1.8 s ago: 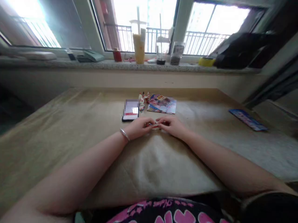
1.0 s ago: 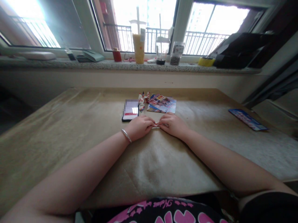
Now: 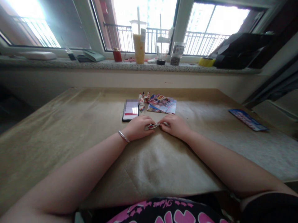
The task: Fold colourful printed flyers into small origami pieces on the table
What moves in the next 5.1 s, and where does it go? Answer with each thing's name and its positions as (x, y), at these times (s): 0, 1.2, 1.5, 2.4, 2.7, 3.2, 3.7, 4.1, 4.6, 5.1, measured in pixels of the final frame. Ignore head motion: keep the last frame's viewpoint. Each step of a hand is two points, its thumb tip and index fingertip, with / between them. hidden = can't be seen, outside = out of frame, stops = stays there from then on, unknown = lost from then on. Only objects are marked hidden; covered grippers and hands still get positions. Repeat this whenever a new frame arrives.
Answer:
small red and white folded paper origami piece: (156, 125) (154, 127) (154, 128) (156, 119) (155, 119) (155, 120) (156, 122) (156, 122) (156, 125) (157, 126)
left hand: (153, 130)/(155, 127) (155, 123)/(152, 126) (156, 122)/(152, 128) (155, 123)/(152, 126) (155, 123)/(154, 125) (156, 124)/(156, 124) (159, 125)/(157, 118) (155, 120)/(158, 120) (155, 123)/(155, 121) (159, 126)/(157, 126)
right hand: (162, 125)/(159, 125) (156, 129)/(161, 133) (156, 130)/(159, 134) (158, 124)/(159, 125) (158, 125)/(160, 126) (159, 125)/(161, 126) (158, 125)/(160, 124) (158, 126)/(157, 124) stops

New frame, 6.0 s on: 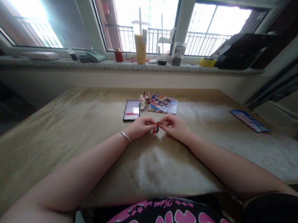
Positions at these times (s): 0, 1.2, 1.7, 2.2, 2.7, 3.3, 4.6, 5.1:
small red and white folded paper origami piece: (157, 128) (157, 127) (157, 127) (157, 126) (157, 126) (156, 124) (156, 122) (155, 121)

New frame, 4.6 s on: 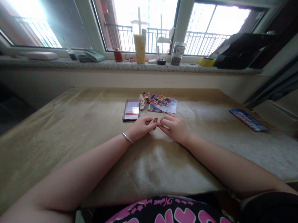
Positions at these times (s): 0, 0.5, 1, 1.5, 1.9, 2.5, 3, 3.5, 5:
left hand: (159, 124)/(156, 127) (158, 124)/(156, 126) (156, 124)/(154, 125) (158, 122)/(154, 127) (158, 123)/(157, 116) (157, 123)/(156, 125) (157, 123)/(157, 126) (158, 123)/(157, 123) (154, 118)/(154, 122)
right hand: (158, 126)/(162, 128) (158, 127)/(160, 128) (158, 124)/(159, 126) (155, 126)/(157, 125) (157, 123)/(159, 125) (157, 123)/(159, 125) (160, 119)/(160, 123) (159, 120)/(160, 122) (161, 120)/(159, 121)

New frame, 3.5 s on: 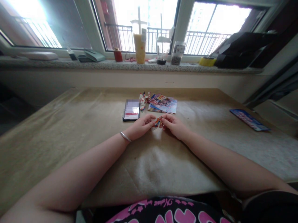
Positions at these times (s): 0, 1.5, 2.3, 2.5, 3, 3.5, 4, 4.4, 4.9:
left hand: (158, 123)/(157, 123) (154, 118)/(154, 122) (156, 122)/(156, 123) (154, 120)/(153, 122) (153, 121)/(150, 121) (158, 123)/(155, 125) (157, 122)/(154, 127) (157, 123)/(154, 127) (154, 119)/(151, 124)

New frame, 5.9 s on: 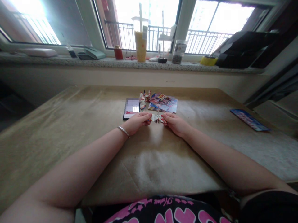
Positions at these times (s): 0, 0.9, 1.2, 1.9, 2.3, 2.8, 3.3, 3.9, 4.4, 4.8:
small red and white folded paper origami piece: (157, 118) (157, 113) (158, 112) (159, 111) (157, 113) (160, 112) (161, 108) (148, 103) stops
left hand: (153, 115)/(152, 120) (150, 109)/(146, 116) (150, 107)/(147, 115) (150, 107)/(147, 114) (155, 114)/(151, 119) (155, 117)/(154, 125) (153, 128)/(149, 129) stops
right hand: (163, 115)/(163, 121) (166, 110)/(166, 116) (166, 107)/(167, 115) (172, 104)/(170, 114) (161, 113)/(165, 112) (163, 112)/(166, 114) (164, 109)/(165, 110) (151, 103)/(151, 103) (152, 102)/(152, 99) (157, 107)/(157, 102)

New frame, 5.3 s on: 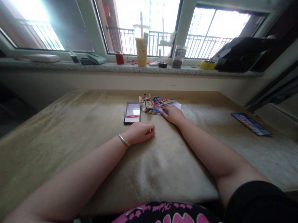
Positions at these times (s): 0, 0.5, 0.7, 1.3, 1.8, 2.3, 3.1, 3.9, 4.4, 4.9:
colourful red and purple printed flyer: (169, 105) (172, 105) (174, 107) (165, 122) (163, 126) (163, 130) (165, 138) (165, 143) stops
left hand: (154, 133)/(151, 134) (154, 133)/(151, 133) (153, 133)/(150, 134) (153, 129)/(155, 127) (154, 131)/(158, 124) (155, 133)/(156, 128) (154, 140)/(159, 134) (155, 140)/(159, 137) (152, 138)/(157, 137) (154, 138)/(161, 132)
right hand: (160, 113)/(162, 110) (168, 114)/(166, 113) (168, 116)/(169, 117) (163, 137)/(160, 136) (167, 141)/(164, 143) (172, 136)/(169, 135) (170, 131)/(168, 133) (164, 131)/(163, 131) (169, 135)/(165, 137) (165, 133)/(165, 131)

